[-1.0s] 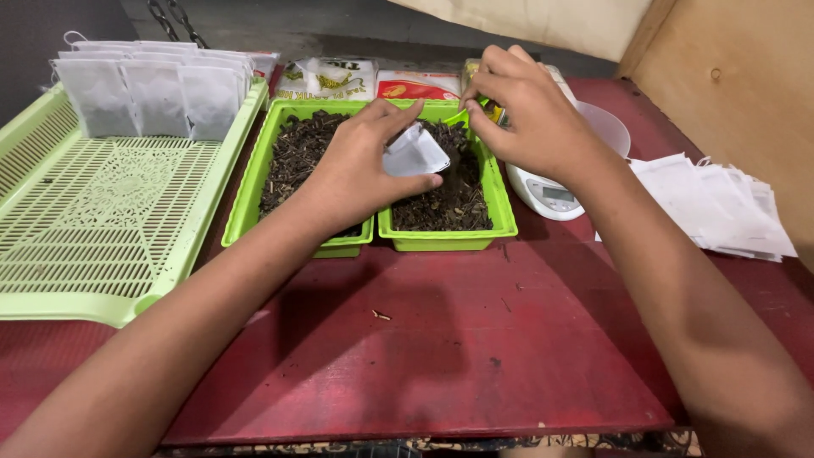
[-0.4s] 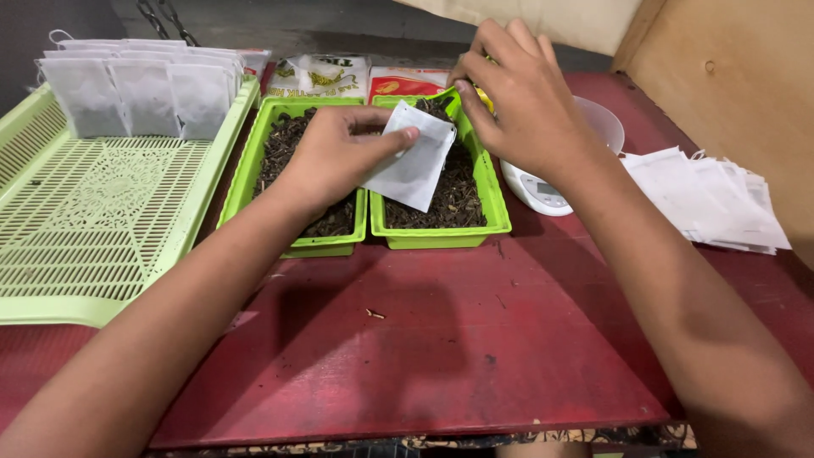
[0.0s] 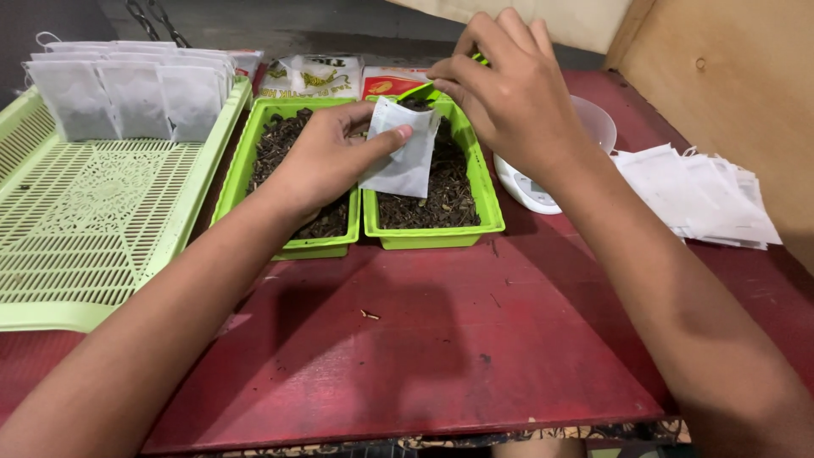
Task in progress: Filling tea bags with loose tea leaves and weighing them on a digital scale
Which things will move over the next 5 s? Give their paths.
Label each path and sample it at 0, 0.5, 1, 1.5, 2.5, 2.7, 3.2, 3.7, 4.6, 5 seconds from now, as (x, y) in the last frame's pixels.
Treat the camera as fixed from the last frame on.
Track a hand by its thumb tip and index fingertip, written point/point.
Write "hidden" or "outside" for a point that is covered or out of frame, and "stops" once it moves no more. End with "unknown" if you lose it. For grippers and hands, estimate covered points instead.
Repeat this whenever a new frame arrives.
white drawstring tea bag: (402, 149) (394, 127) (398, 137) (399, 140) (425, 149) (430, 141) (423, 164) (421, 153) (432, 165) (422, 136)
green plastic scoop: (429, 89) (424, 78) (440, 102) (466, 97) hidden hidden hidden hidden hidden hidden
left hand: (408, 132)/(413, 124) (404, 122)/(411, 94) (400, 125)/(411, 119) (393, 121)/(401, 104) (412, 132)/(413, 113) (417, 139)/(420, 117) (424, 141)/(429, 125) (418, 128)/(422, 107) (425, 155)/(433, 136) (412, 128)/(414, 109)
right hand: (432, 74)/(439, 69) (425, 72)/(428, 61) (452, 101)/(445, 91) (496, 109)/(501, 87) (461, 133)/(458, 133) (455, 128)/(467, 133) (453, 160)/(450, 107) (454, 150)/(447, 143) (470, 140)/(457, 144) (446, 148)/(427, 160)

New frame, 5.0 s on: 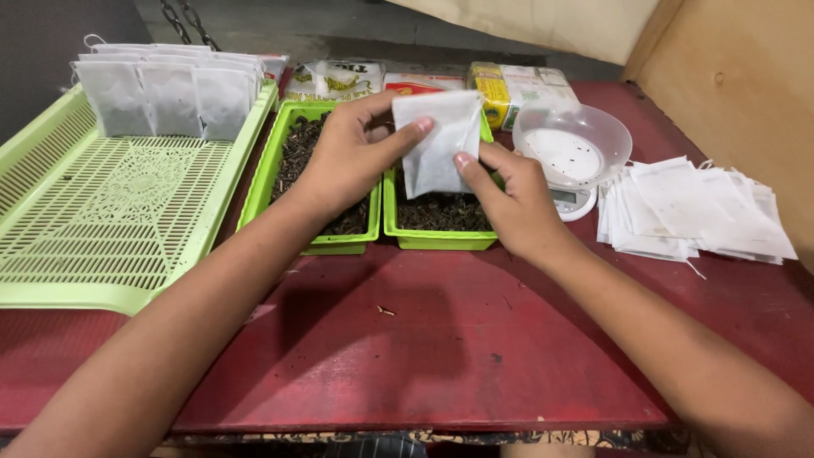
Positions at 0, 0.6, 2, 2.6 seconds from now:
white drawstring tea bag: (439, 142) (445, 115) (453, 126) (454, 123)
left hand: (430, 134)/(432, 117) (443, 153)/(443, 133) (447, 179)/(456, 159) (444, 158)/(456, 148)
right hand: (462, 155)/(443, 165) (460, 155)/(448, 175) (468, 172)/(455, 174) (469, 170)/(461, 177)

